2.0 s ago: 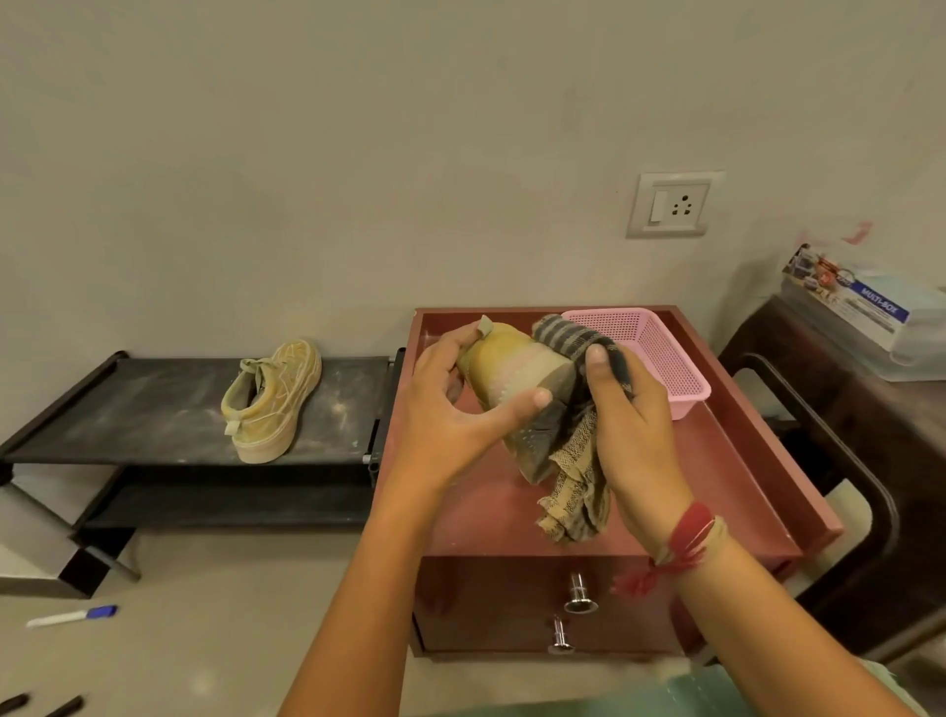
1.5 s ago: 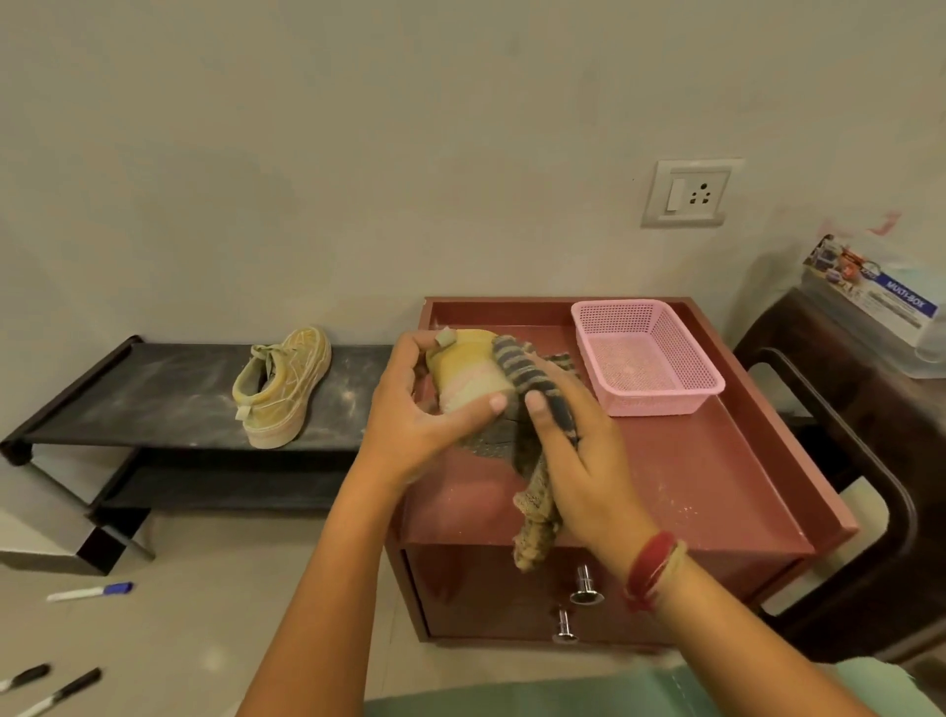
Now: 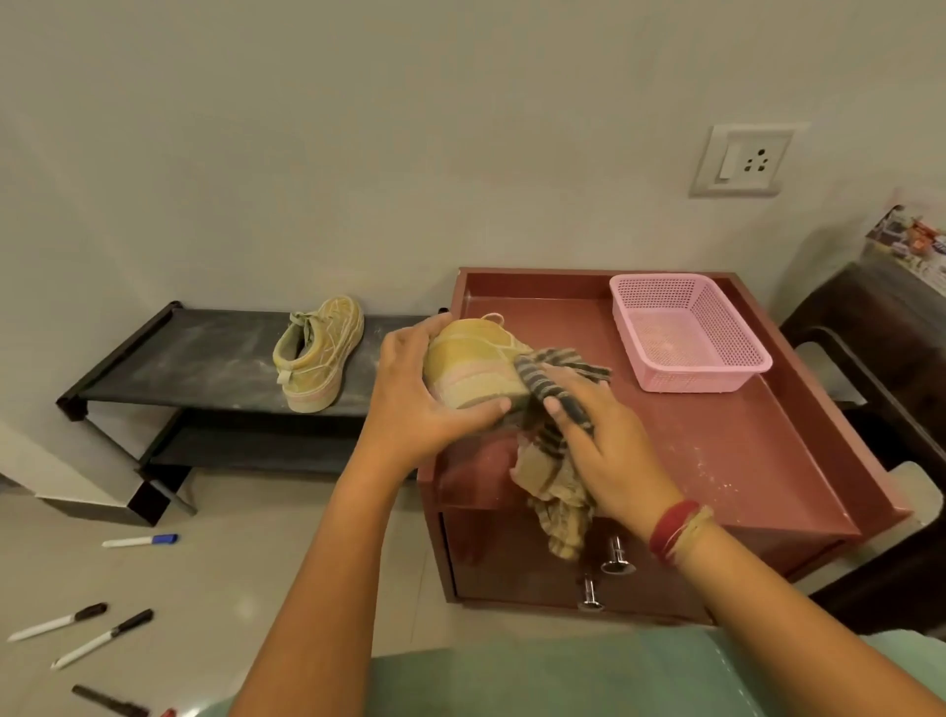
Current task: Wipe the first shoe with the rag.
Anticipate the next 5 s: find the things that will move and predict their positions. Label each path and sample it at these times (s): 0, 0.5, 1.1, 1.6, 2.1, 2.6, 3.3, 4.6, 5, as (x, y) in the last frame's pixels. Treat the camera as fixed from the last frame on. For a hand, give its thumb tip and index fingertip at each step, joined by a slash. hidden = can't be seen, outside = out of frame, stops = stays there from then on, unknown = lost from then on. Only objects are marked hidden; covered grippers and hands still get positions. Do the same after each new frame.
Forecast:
yellow sneaker: (488, 373) (475, 372) (476, 385) (491, 390) (496, 386) (495, 391) (493, 387) (517, 390) (514, 379)
striped checked rag: (553, 432) (560, 412) (545, 427) (583, 429) (593, 430) (596, 435) (602, 405) (631, 402) (479, 395)
left hand: (506, 406)/(456, 312) (493, 410)/(443, 320) (489, 425)/(440, 335) (495, 428)/(447, 334) (486, 425)/(449, 330) (482, 432)/(449, 334) (484, 430)/(452, 330) (471, 443)/(467, 322) (473, 437)/(453, 342)
right hand: (547, 395)/(530, 360) (523, 410)/(506, 370) (524, 435)/(500, 399) (560, 387)/(550, 356) (577, 396)/(565, 368) (584, 393)/(580, 365) (585, 386)/(575, 359) (650, 353)/(635, 346) (449, 453)/(428, 401)

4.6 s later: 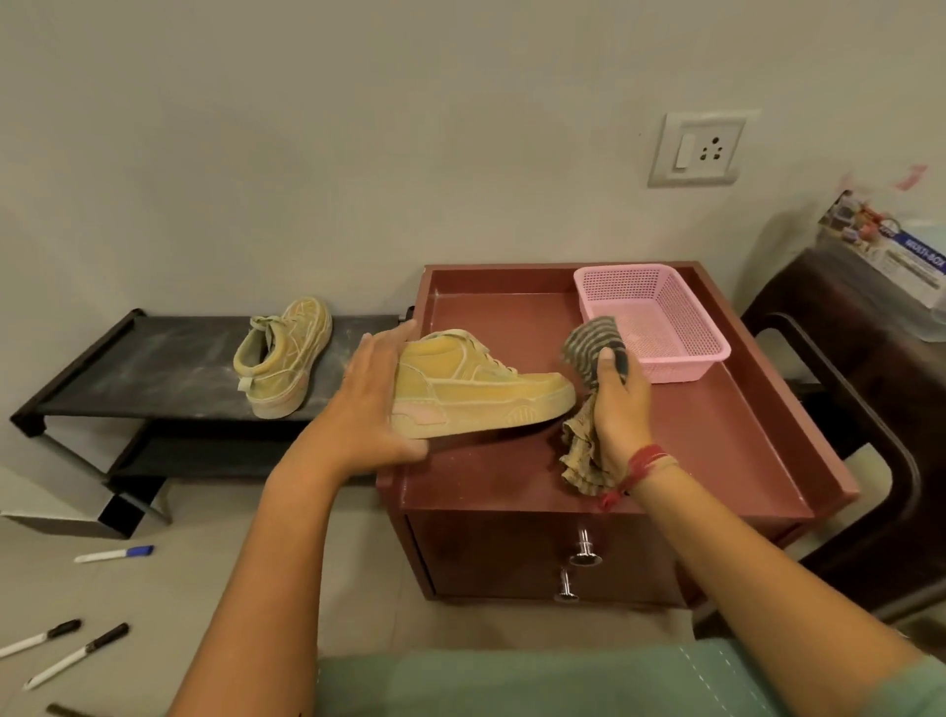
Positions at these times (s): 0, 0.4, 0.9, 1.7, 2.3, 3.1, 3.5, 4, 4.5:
yellow sneaker: (470, 390) (465, 380) (443, 391) (409, 385) (392, 391) (403, 392) (404, 406) (404, 389) (411, 405)
striped checked rag: (588, 396) (432, 397) (529, 405) (519, 409) (486, 395) (551, 419) (485, 393) (493, 424) (497, 430)
left hand: (425, 446)/(417, 323) (424, 441)/(404, 344) (411, 444)/(399, 342) (384, 442)/(352, 331) (375, 446)/(347, 343) (354, 458)/(341, 346) (388, 469)/(374, 352) (404, 449)/(374, 337) (378, 470)/(378, 358)
right hand: (605, 347)/(592, 340) (403, 457)/(380, 405) (522, 401)/(528, 359) (497, 411)/(492, 360) (476, 423)/(461, 370) (555, 359)/(541, 361) (480, 387)/(470, 336) (478, 413)/(470, 366) (480, 401)/(479, 365)

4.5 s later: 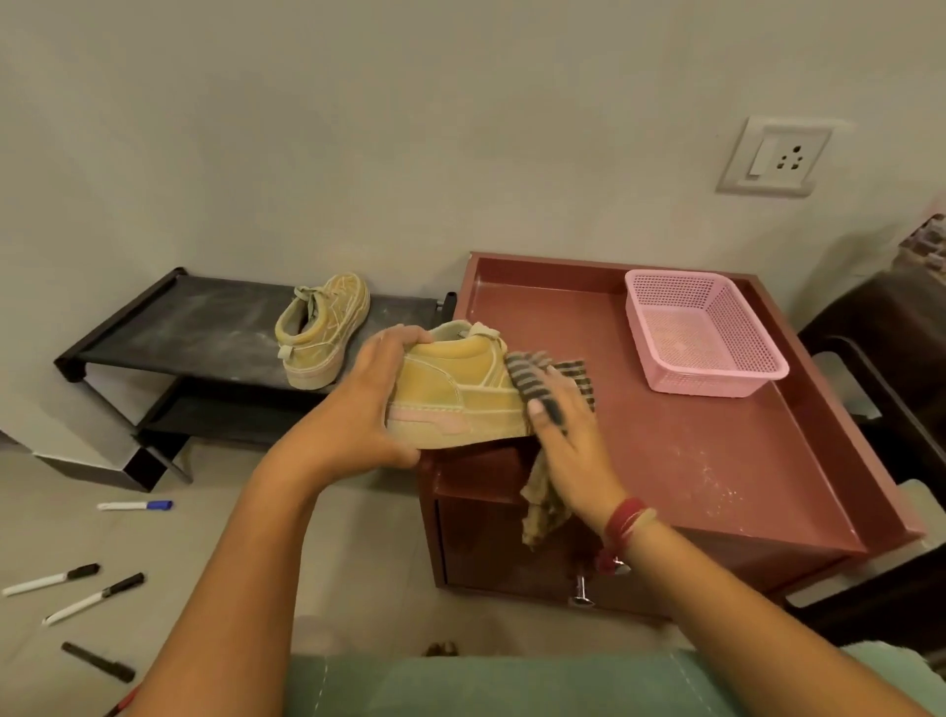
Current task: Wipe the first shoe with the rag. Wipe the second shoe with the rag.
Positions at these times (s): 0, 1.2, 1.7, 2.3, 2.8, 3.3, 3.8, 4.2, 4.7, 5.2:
yellow sneaker: (464, 390) (512, 387) (496, 388) (422, 336) (384, 326) (392, 329) (383, 315) (380, 324) stops
yellow sneaker: (322, 330) (322, 330) (322, 330) (322, 330) (322, 330) (322, 330) (322, 330) (322, 330) (308, 296) (534, 328)
striped checked rag: (547, 426) (563, 382) (588, 382) (667, 348) (586, 420) (583, 420) (581, 417) (581, 420) (595, 415) (702, 365)
left hand: (423, 453)/(437, 339) (481, 432)/(468, 340) (438, 383)/(423, 346) (370, 340)/(373, 352) (358, 334)/(361, 365) (367, 321)/(359, 369) (367, 323)/(345, 374) (329, 402)/(304, 322) (305, 367)/(290, 293) (529, 394)/(519, 247)
right hand: (533, 395)/(533, 357) (553, 365)/(554, 339) (588, 352)/(582, 334) (674, 326)/(669, 292) (510, 439)/(529, 397) (523, 457)/(531, 401) (518, 443)/(521, 393) (502, 441)/(502, 394) (549, 400)/(536, 376) (725, 336)/(725, 300)

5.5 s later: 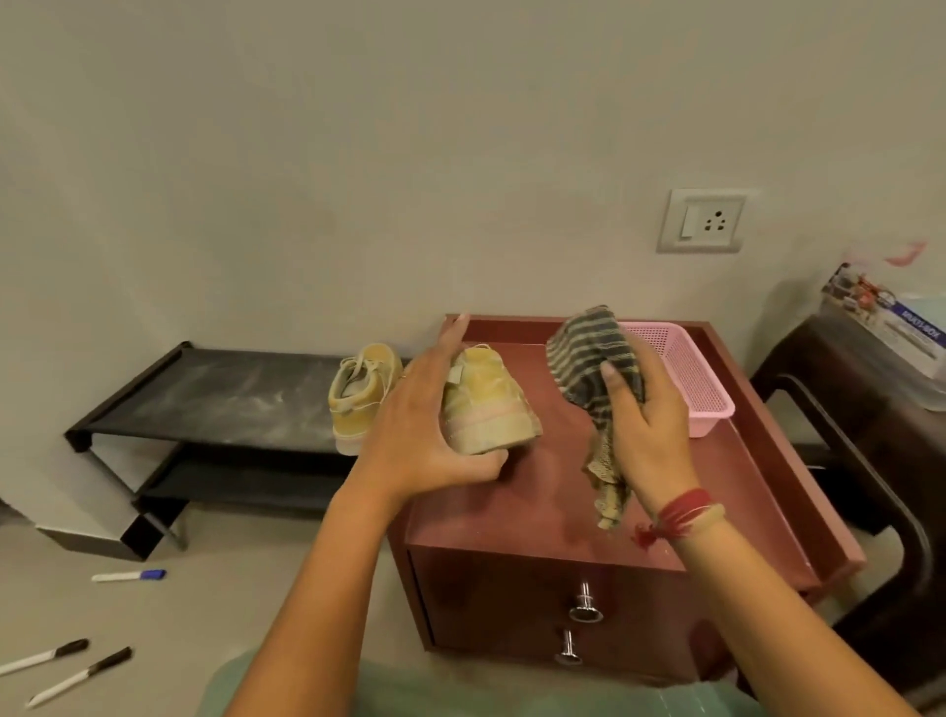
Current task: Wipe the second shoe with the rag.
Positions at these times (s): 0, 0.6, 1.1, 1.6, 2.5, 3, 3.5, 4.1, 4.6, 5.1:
yellow sneaker: (485, 402) (471, 412) (471, 413) (430, 414) (422, 423) (423, 425) (427, 427) (449, 427) (453, 426) (451, 434)
striped checked rag: (597, 393) (510, 416) (512, 410) (538, 408) (468, 440) (474, 444) (489, 458) (464, 439) (464, 442) (485, 438)
left hand: (506, 454)/(469, 314) (494, 465)/(465, 361) (496, 468)/(464, 361) (422, 478)/(399, 361) (433, 476)/(400, 386) (429, 481)/(398, 386) (412, 487)/(398, 393) (433, 483)/(415, 392) (429, 484)/(416, 393) (427, 490)/(428, 387)
right hand: (607, 364)/(608, 321) (494, 412)/(472, 369) (495, 387)/(482, 348) (541, 361)/(529, 349) (465, 433)/(444, 395) (457, 444)/(434, 413) (484, 425)/(468, 403) (444, 436)/(420, 402) (447, 450)/(420, 415) (465, 405)/(450, 378)

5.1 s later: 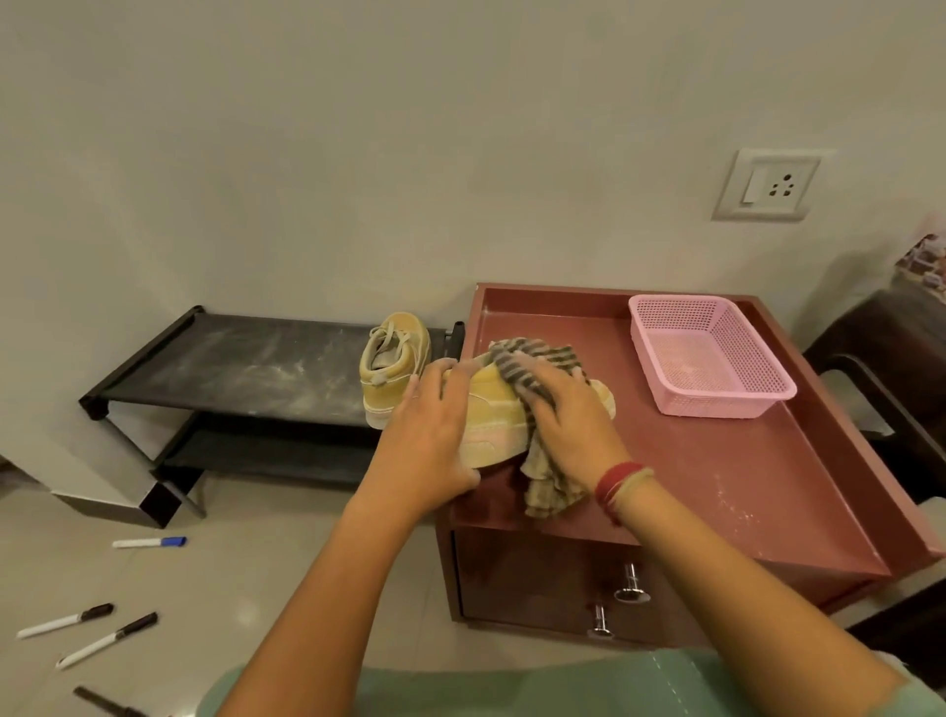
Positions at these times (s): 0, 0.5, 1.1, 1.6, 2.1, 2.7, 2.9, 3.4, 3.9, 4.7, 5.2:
yellow sneaker: (506, 411) (508, 410) (502, 407) (514, 401) (520, 394) (519, 398) (525, 400) stops
striped checked rag: (544, 417) (526, 416) (562, 419) (576, 424) (547, 421) (599, 420) (595, 436) (605, 445) (573, 410) (574, 408) (587, 436)
left hand: (481, 470)/(483, 361) (481, 464)/(480, 361) (474, 469)/(472, 362) (491, 457)/(481, 358) (505, 445)/(485, 351) (503, 456)/(486, 353) (502, 455)/(493, 351) (493, 458)/(493, 356) (496, 454)/(508, 359) (498, 451)/(507, 360) (491, 454)/(511, 367)
right hand: (523, 381)/(505, 351) (507, 414)/(479, 373) (552, 374)/(538, 350) (569, 414)/(541, 376) (529, 444)/(492, 403) (564, 411)/(545, 377) (583, 395)/(565, 365) (588, 405)/(570, 378) (554, 388)/(538, 353) (547, 399)/(526, 367) (561, 379)/(546, 359)

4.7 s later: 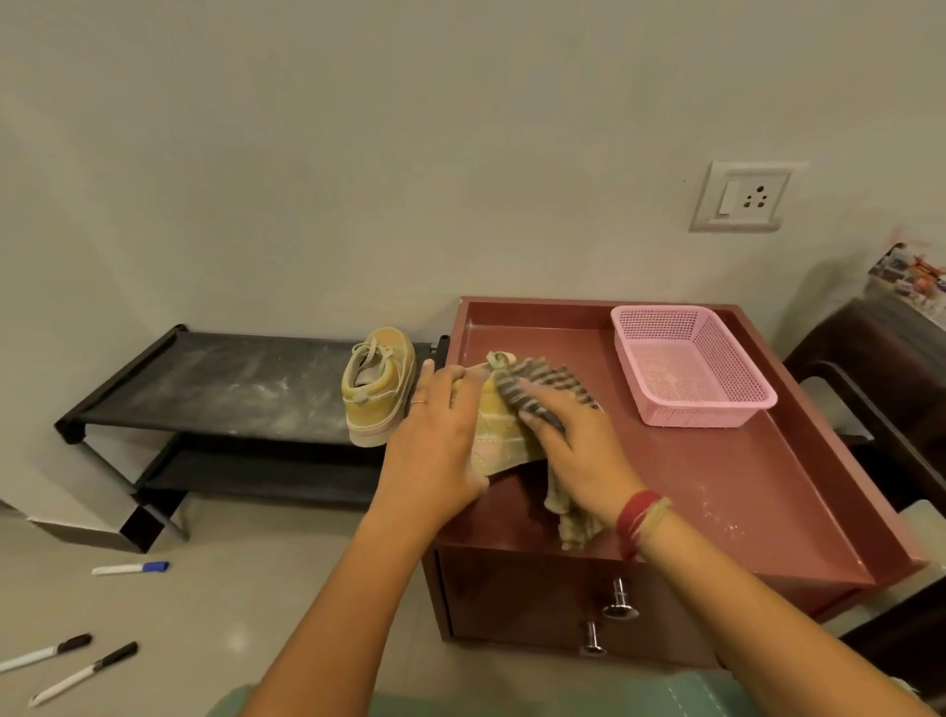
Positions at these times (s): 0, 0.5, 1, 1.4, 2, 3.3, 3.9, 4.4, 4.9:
yellow sneaker: (503, 417) (509, 419) (514, 422) (510, 422) (509, 424) (514, 433) stops
striped checked rag: (553, 423) (568, 450) (609, 421) (597, 461) (632, 461) (615, 478) (619, 483) (614, 480) (605, 478)
left hand: (478, 468)/(485, 376) (471, 471)/(489, 383) (467, 472)/(483, 380) (471, 479)/(481, 374) (458, 480)/(471, 375) (473, 454)/(458, 437) (477, 458)/(461, 445) (472, 455)/(458, 442) (474, 449)/(458, 435)
right hand: (525, 414)/(505, 383) (540, 393)/(525, 374) (625, 386)/(610, 346) (579, 426)/(556, 388) (625, 410)/(613, 390) (599, 436)/(577, 409) (579, 443)/(555, 422) (577, 430)/(550, 416) (579, 437)/(559, 415)

